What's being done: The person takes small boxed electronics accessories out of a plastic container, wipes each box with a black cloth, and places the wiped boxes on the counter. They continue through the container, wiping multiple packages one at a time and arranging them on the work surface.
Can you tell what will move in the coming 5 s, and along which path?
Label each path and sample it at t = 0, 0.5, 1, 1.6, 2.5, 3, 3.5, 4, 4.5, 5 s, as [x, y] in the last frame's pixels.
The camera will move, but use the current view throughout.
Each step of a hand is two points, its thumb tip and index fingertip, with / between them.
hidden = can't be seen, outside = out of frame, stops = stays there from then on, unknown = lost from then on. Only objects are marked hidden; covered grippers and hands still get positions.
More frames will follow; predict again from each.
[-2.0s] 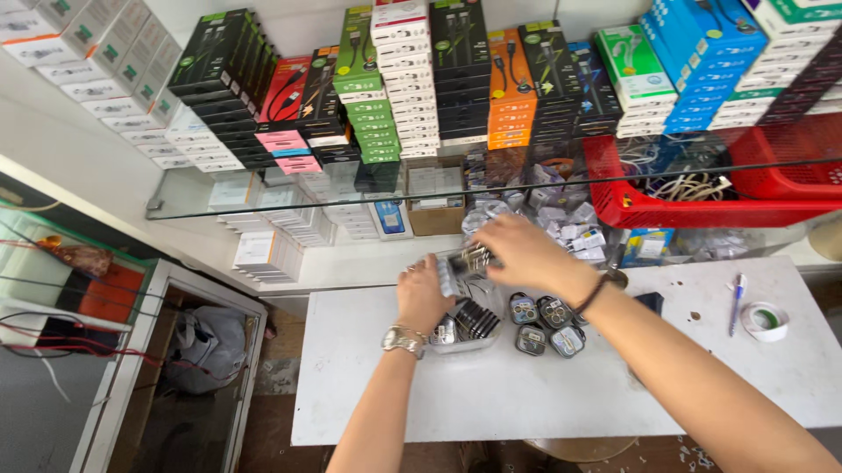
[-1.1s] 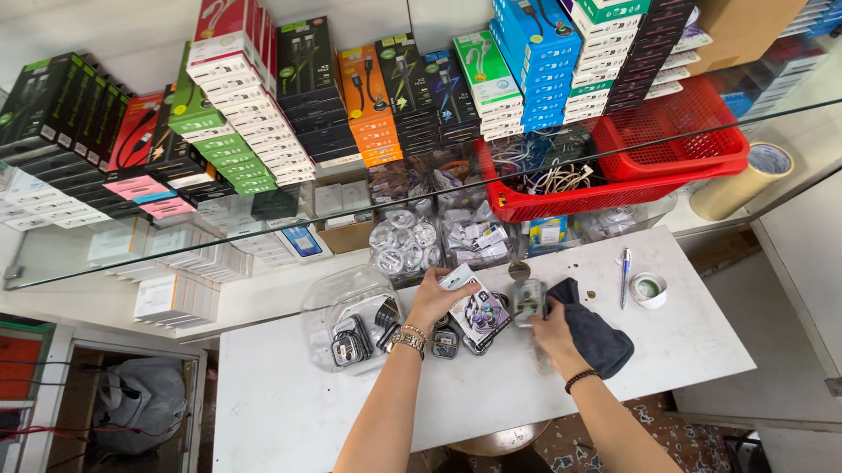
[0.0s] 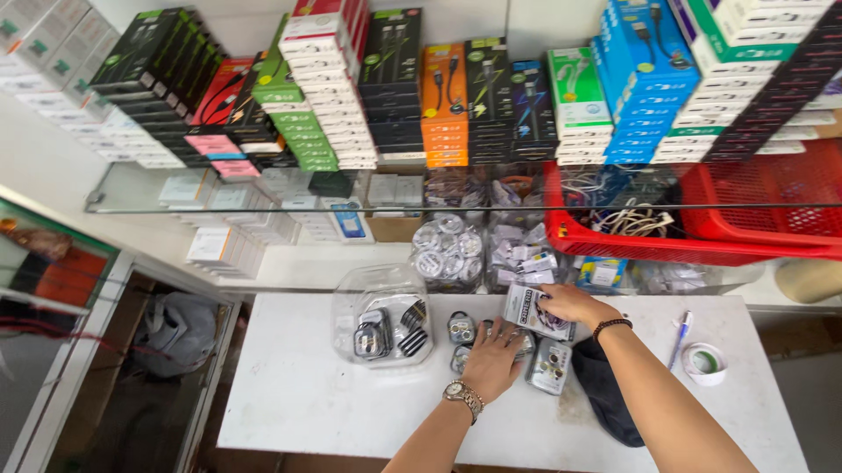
clear plastic container: [382, 315] [382, 315] [382, 315] [382, 315] [382, 315] [382, 315] [382, 315] [382, 315] [379, 316] [402, 317]
black cloth: [605, 388] [605, 388] [605, 388] [605, 388] [605, 388] [605, 388] [605, 388] [632, 382] [392, 345] [353, 356]
white-backed lens protector case: [413, 342] [413, 342] [413, 342] [411, 337] [545, 311] [562, 339] [563, 368] stops
stack of small square lens cases: [372, 335] [382, 336] [391, 323] [401, 308] [492, 294] [488, 329] stops
left hand: [522, 363]/[524, 332] [384, 303]/[388, 288] [384, 364]/[411, 306] [392, 333]/[403, 281] [486, 279]/[482, 265] [500, 314]/[468, 302] [508, 322]/[480, 287] [375, 262]/[346, 235] [377, 304]/[374, 275] [351, 306]/[345, 317]
right hand: [535, 304]/[535, 291] [411, 304]/[404, 291] [413, 306]/[412, 309] [442, 342]/[425, 324] [570, 313]/[554, 308] [566, 337]/[561, 331] [563, 352]/[589, 348] [628, 356]/[658, 338] [402, 297]/[409, 286] [374, 311]/[376, 297]

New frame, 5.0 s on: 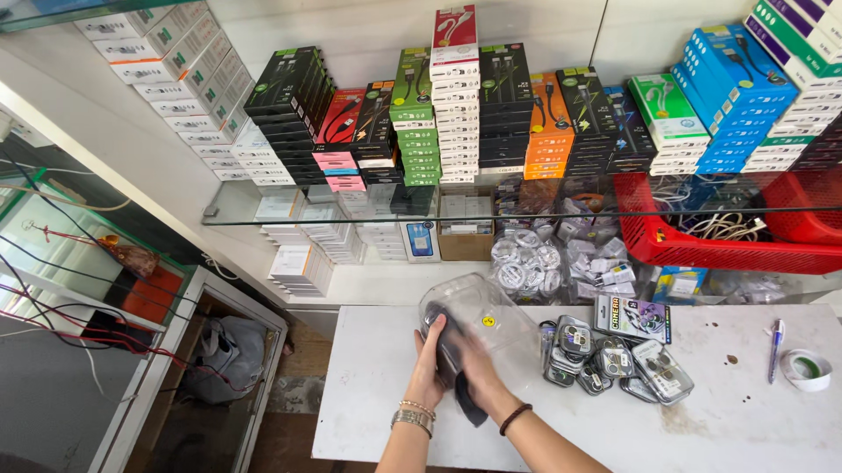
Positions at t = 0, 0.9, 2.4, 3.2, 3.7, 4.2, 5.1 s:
clear plastic container: [480, 331] [494, 309] [449, 319] [431, 322] stops
black cloth: [454, 361] [496, 336] [530, 350] [549, 392] stops
white-backed lens protector case: [662, 371] [662, 371] [662, 371] [662, 371] [657, 356] [593, 323] [549, 303]
rubber band: hidden hidden hidden hidden hidden [616, 320] [564, 233]
left hand: [436, 318]/[417, 333] [453, 312]/[421, 294] [394, 316]/[430, 339] [559, 325]/[562, 322] [599, 311]/[598, 309] [592, 322]/[582, 306] [544, 309]/[549, 288]
right hand: [460, 322]/[455, 311] [449, 315]/[453, 304] [552, 319]/[540, 315] [603, 354]/[615, 336] [659, 387]/[662, 338] [601, 327]/[609, 319] [552, 233]/[555, 235]

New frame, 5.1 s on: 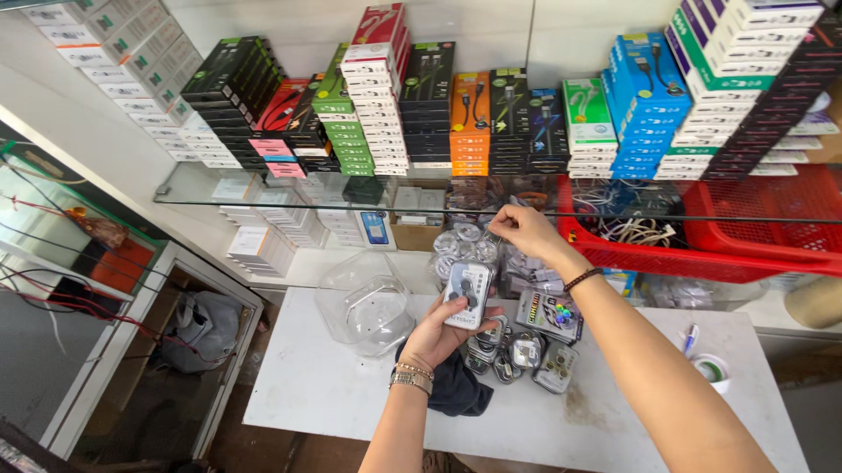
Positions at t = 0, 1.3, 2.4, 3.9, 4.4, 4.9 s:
black cloth: [454, 384] [454, 384] [511, 327] [494, 303] [477, 300] [493, 317]
white-backed lens protector case: [466, 294] [430, 306] [449, 343] [475, 317] [407, 310] [406, 337]
rubber band: [489, 229] [516, 196] stops
left hand: [462, 300]/[475, 281] [433, 310]/[429, 289] [467, 340]/[455, 330] [458, 292]/[486, 288] [414, 302]/[403, 280] [454, 344]/[431, 311]
right hand: [489, 229]/[494, 231] [533, 192]/[540, 186] [555, 318]/[554, 301] [493, 264]/[525, 256] [490, 271]/[504, 261] [525, 290]/[524, 287]

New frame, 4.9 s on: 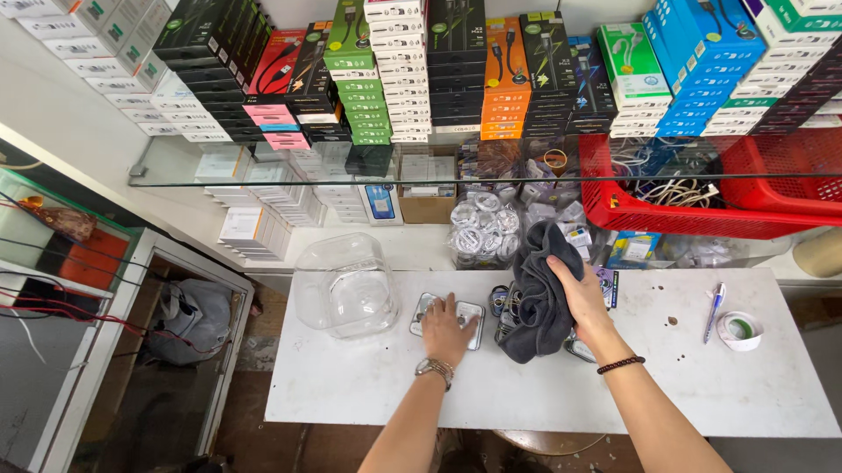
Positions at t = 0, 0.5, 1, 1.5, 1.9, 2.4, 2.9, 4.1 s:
black cloth: [539, 292] [490, 292] [498, 263] [544, 233] [530, 264] [551, 291] [548, 288] [548, 241]
white-backed lens protector case: [468, 325] [471, 303] [490, 273] [493, 234] [476, 241] [440, 288] [428, 317] hidden
white-backed lens protector case: hidden hidden hidden hidden hidden [466, 323] [466, 323] [534, 246]
left hand: [472, 317]/[445, 285] [460, 282]/[473, 272] [494, 273]/[492, 256] [498, 246]/[486, 225] [459, 230]/[474, 225] [434, 262]/[429, 255] [471, 303]/[444, 280] [542, 248]/[539, 239]
right hand: [552, 258]/[548, 254] [479, 290]/[498, 264] [509, 231]/[507, 223] [542, 194]/[529, 193] [522, 270]/[524, 244] [548, 264]/[550, 252] [555, 260]/[556, 250] [551, 217]/[547, 211]

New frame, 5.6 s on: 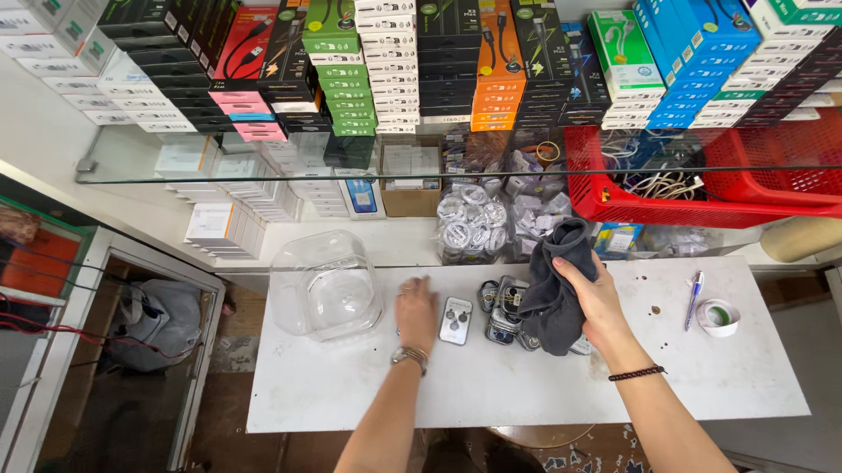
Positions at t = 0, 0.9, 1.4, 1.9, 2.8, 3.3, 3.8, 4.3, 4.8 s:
black cloth: [558, 286] [480, 279] [501, 260] [566, 292] [631, 328] stops
white-backed lens protector case: [412, 314] [412, 314] [412, 314] [412, 314] [412, 314] [416, 316] [444, 288] [449, 298] [478, 230]
white-backed lens protector case: [455, 321] [462, 290] [484, 257] [522, 252] [439, 316] [443, 328] hidden hidden hidden
left hand: [439, 291]/[428, 272] [452, 260]/[463, 252] [487, 260]/[469, 234] [513, 236]/[497, 222] [439, 305]/[431, 291] [429, 324]/[405, 301] [442, 299]/[443, 281] [449, 315]/[443, 291] [472, 241]/[469, 222]
right hand: [559, 261]/[563, 243] [476, 270]/[490, 247] [504, 235]/[494, 234] [544, 265]/[541, 252] [446, 319]/[452, 309] [442, 320]/[456, 310] [449, 308]/[457, 278] [456, 315]/[464, 286] [546, 155]/[551, 150]

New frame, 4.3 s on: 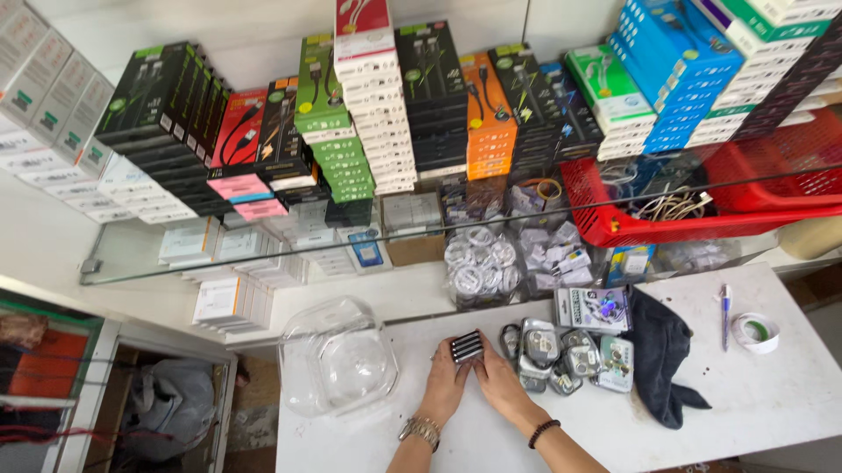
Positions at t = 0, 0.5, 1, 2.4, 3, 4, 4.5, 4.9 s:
white-backed lens protector case: [466, 347] [481, 278] [496, 263] [508, 288] [316, 304] [377, 339] stops
rubber band: [549, 189] [546, 183] [531, 188] [529, 282] hidden hidden hidden hidden
left hand: [468, 362]/[458, 337] [480, 286]/[474, 266] [488, 270]/[489, 254] [515, 300]/[491, 272] [318, 298]/[305, 302] [382, 317]/[369, 329] [485, 314]/[484, 307] [508, 332]/[483, 319]
right hand: [475, 362]/[478, 329] [539, 189]/[543, 184] [535, 198]/[539, 186] [542, 254]/[512, 250] [464, 270]/[438, 273] [600, 280]/[586, 280] [543, 357]/[536, 310] [560, 356]/[564, 313]

